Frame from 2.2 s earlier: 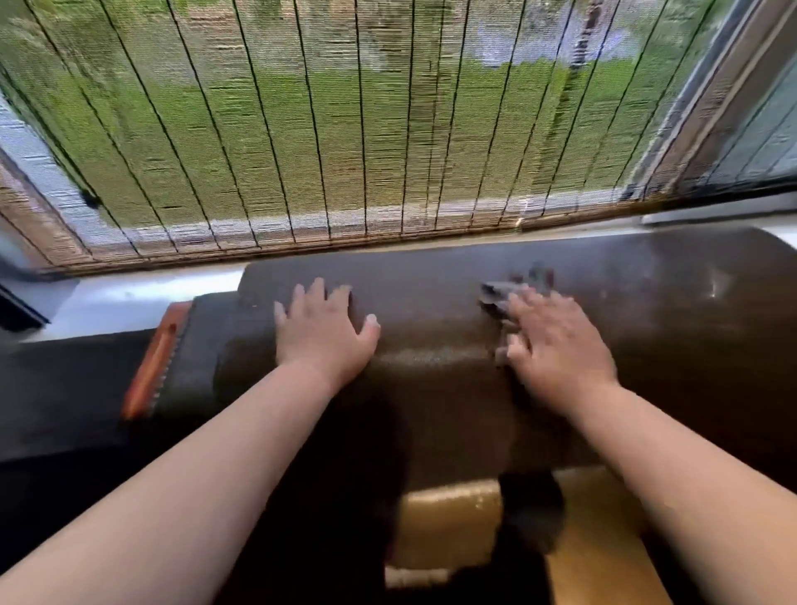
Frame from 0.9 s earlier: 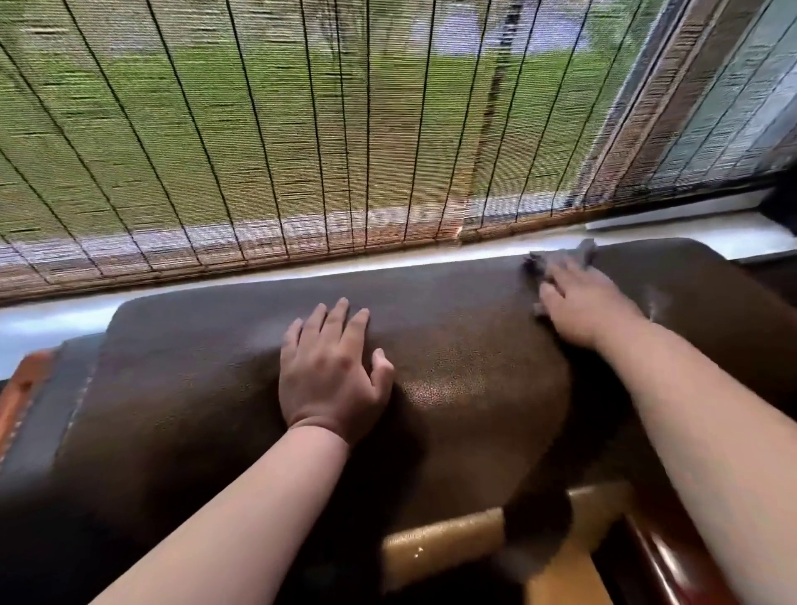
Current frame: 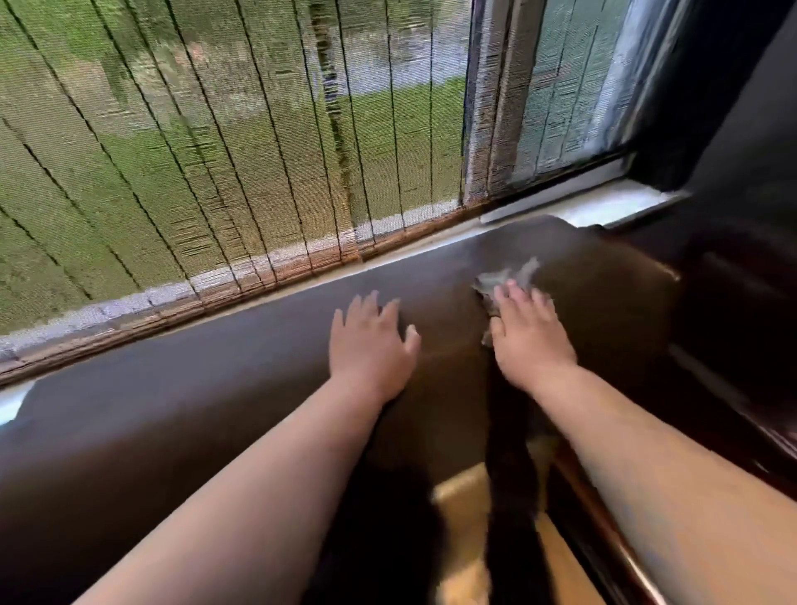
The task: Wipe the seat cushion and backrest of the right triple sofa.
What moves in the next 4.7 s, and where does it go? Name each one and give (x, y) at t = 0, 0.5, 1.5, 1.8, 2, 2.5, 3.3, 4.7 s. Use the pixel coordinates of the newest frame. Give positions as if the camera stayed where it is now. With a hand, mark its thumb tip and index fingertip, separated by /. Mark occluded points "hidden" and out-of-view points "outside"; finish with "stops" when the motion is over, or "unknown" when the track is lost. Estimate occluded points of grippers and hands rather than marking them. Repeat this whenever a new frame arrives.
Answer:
small gray cleaning cloth: (506, 288) (494, 276) (457, 252) (421, 269) (534, 231) (588, 252) (553, 214) (611, 303)
left hand: (413, 325)/(398, 304) (421, 328)/(400, 299) (421, 327)/(396, 297) (420, 328)/(396, 297) (421, 328)/(396, 299) (450, 291)/(422, 278) (468, 299)/(444, 271) (545, 308)/(553, 277)
right hand: (494, 316)/(500, 286) (484, 311)/(481, 288) (465, 268)/(453, 251) (432, 293)/(418, 279) (527, 248)/(528, 235) (578, 270)/(585, 251) (544, 220)/(539, 214) (592, 301)/(627, 298)

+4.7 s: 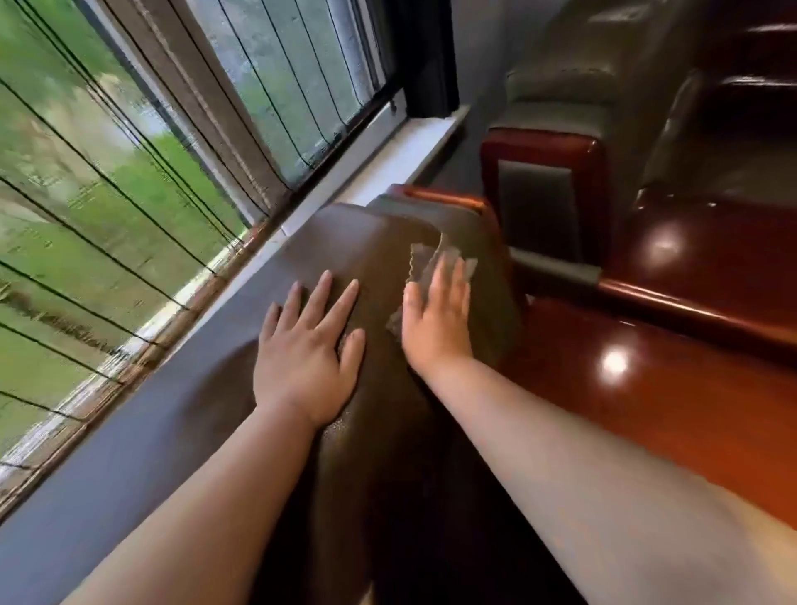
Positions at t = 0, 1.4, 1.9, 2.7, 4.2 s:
small gray cleaning cloth: (430, 272) (441, 337) (428, 409) (412, 342) (433, 392)
left hand: (356, 328)/(350, 283) (365, 340)/(351, 282) (365, 340)/(351, 281) (362, 339)/(350, 283) (253, 462)/(242, 397)
right hand: (407, 284)/(443, 256) (397, 360)/(434, 333) (387, 428)/(436, 395) (376, 379)/(406, 346) (405, 395)/(434, 373)

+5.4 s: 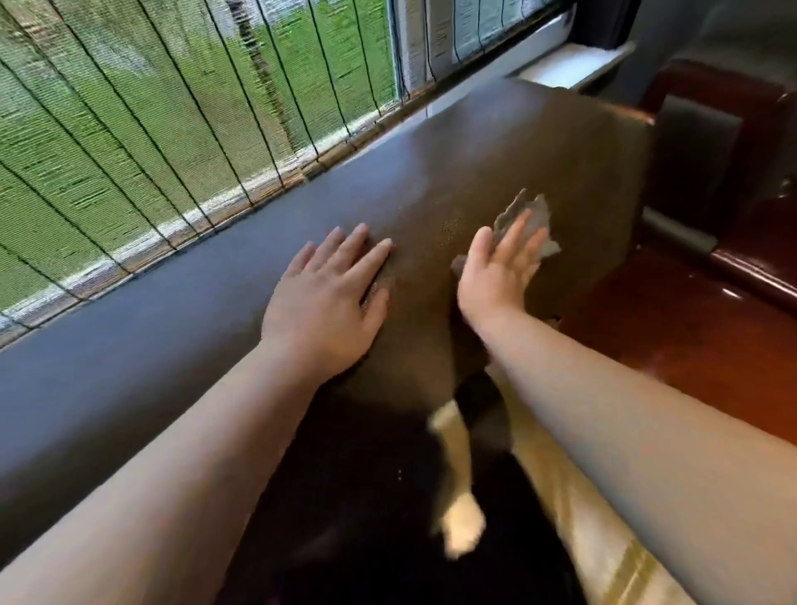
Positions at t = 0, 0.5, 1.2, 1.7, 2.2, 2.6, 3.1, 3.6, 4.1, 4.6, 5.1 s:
small gray cleaning cloth: (518, 230) (513, 221) (403, 326) (441, 345) (472, 377) (455, 316) (386, 338) (340, 440) (271, 452) (196, 451) (268, 503)
left hand: (383, 283)/(381, 237) (348, 310)/(337, 254) (349, 311)/(331, 252) (350, 315)/(336, 253) (352, 317)/(337, 255) (235, 377)/(267, 322) (209, 391)/(217, 325) (209, 396)/(211, 327) (202, 392)/(200, 323) (97, 480)/(110, 409) (52, 564)/(48, 473)
right hand: (489, 228)/(524, 214) (488, 232)/(509, 201) (357, 381)/(387, 316) (412, 358)/(447, 330) (463, 383)/(480, 375) (429, 317)/(467, 295) (349, 356)/(391, 321) (291, 464)/(341, 431) (212, 470)/(295, 435) (146, 499)/(199, 433) (226, 522)/(286, 491)

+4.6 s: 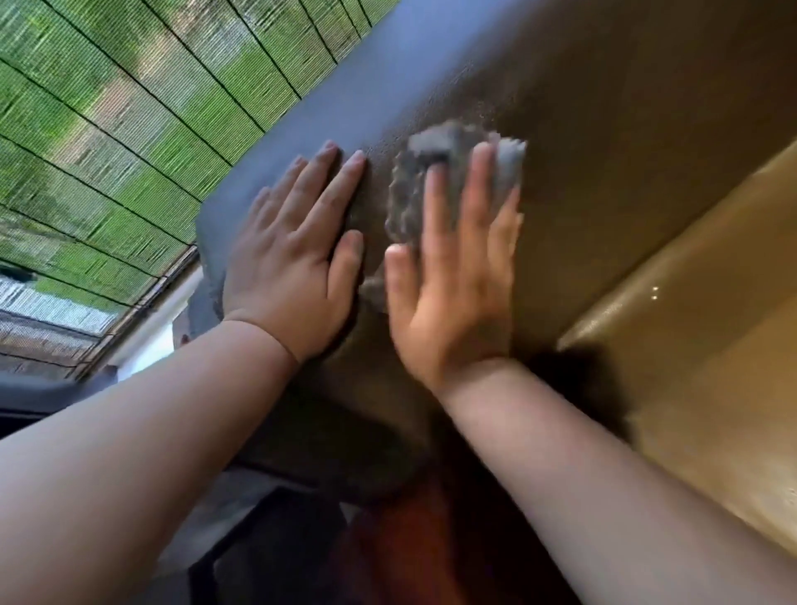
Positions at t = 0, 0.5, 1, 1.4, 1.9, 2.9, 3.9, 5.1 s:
small gray cleaning cloth: (448, 187) (508, 297) (517, 351) (576, 322) (601, 342) (584, 341) (680, 278) (732, 340)
left hand: (350, 231)/(347, 159) (323, 323)/(305, 230) (304, 312)/(290, 238) (306, 317)/(286, 237) (553, 343)/(585, 281) (571, 325)/(624, 268) (564, 321)/(616, 267) (645, 327)/(690, 268)
right hand: (405, 241)/(444, 174) (466, 313)/(524, 290) (474, 368)/(535, 352) (526, 342)/(593, 311) (566, 377)/(626, 328) (542, 362)/(602, 314) (638, 290)/(689, 262) (669, 341)/(734, 324)

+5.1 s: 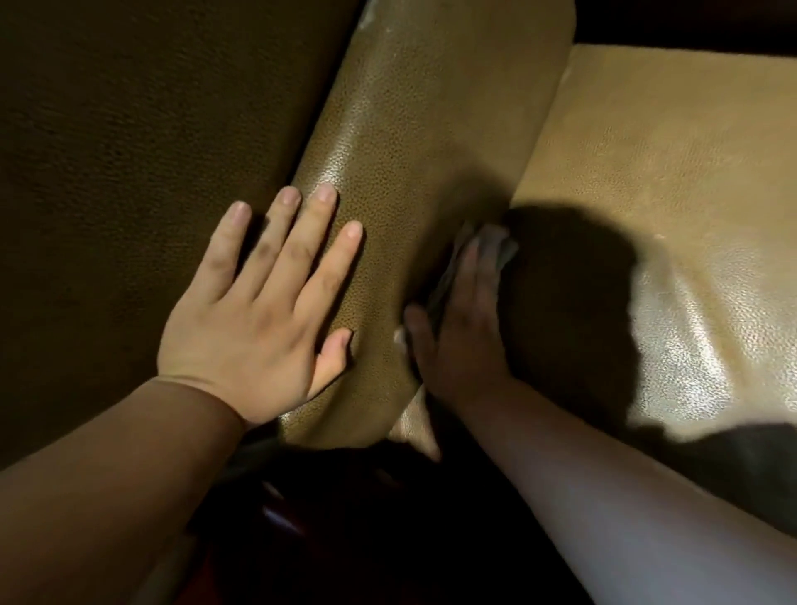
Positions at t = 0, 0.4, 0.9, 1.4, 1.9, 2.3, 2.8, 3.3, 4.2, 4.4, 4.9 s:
small gray cleaning cloth: (471, 268) (447, 180) outside outside (420, 62) outside outside (509, 60) (539, 112) (578, 4) (521, 31)
left hand: (339, 316)/(340, 213) (343, 316)/(322, 207) (341, 314)/(322, 210) (337, 322)/(323, 217) (341, 320)/(327, 214) (423, 161)/(398, 23) (425, 197)/(409, 72) (426, 192)/(410, 64) (433, 188)/(412, 51) stops
right hand: (404, 302)/(471, 244) (408, 228)/(445, 169) outside outside (351, 119)/(428, 34) outside outside (473, 103)/(520, 29) (495, 126)/(548, 86) outside/(574, 12) (467, 80)/(518, 30)

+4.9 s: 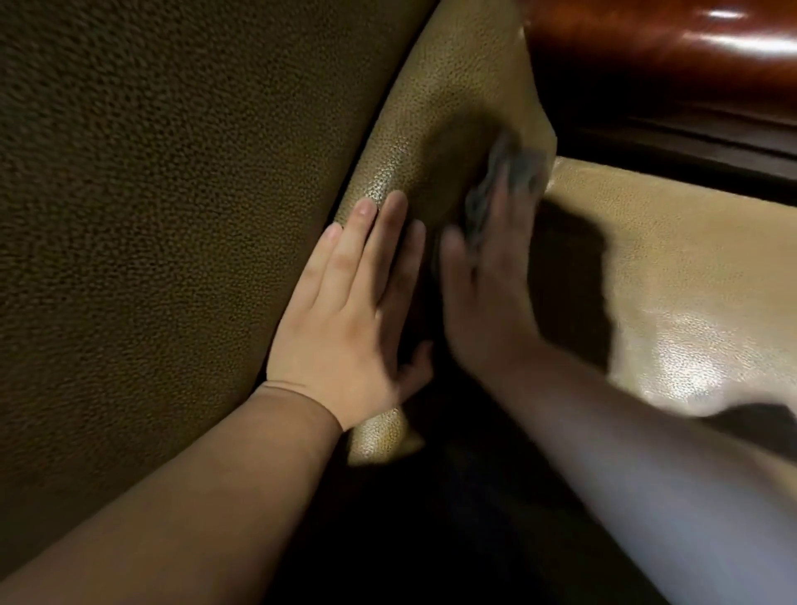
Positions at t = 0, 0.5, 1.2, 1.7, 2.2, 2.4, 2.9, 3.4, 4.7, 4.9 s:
small gray cleaning cloth: (502, 187) (450, 376) (558, 345) hidden hidden hidden hidden hidden hidden hidden
left hand: (418, 328)/(398, 215) (419, 325)/(400, 216) (455, 357)/(418, 246) unknown
right hand: (449, 233)/(499, 176) (412, 421)/(460, 355) (524, 341)/(529, 356) unknown

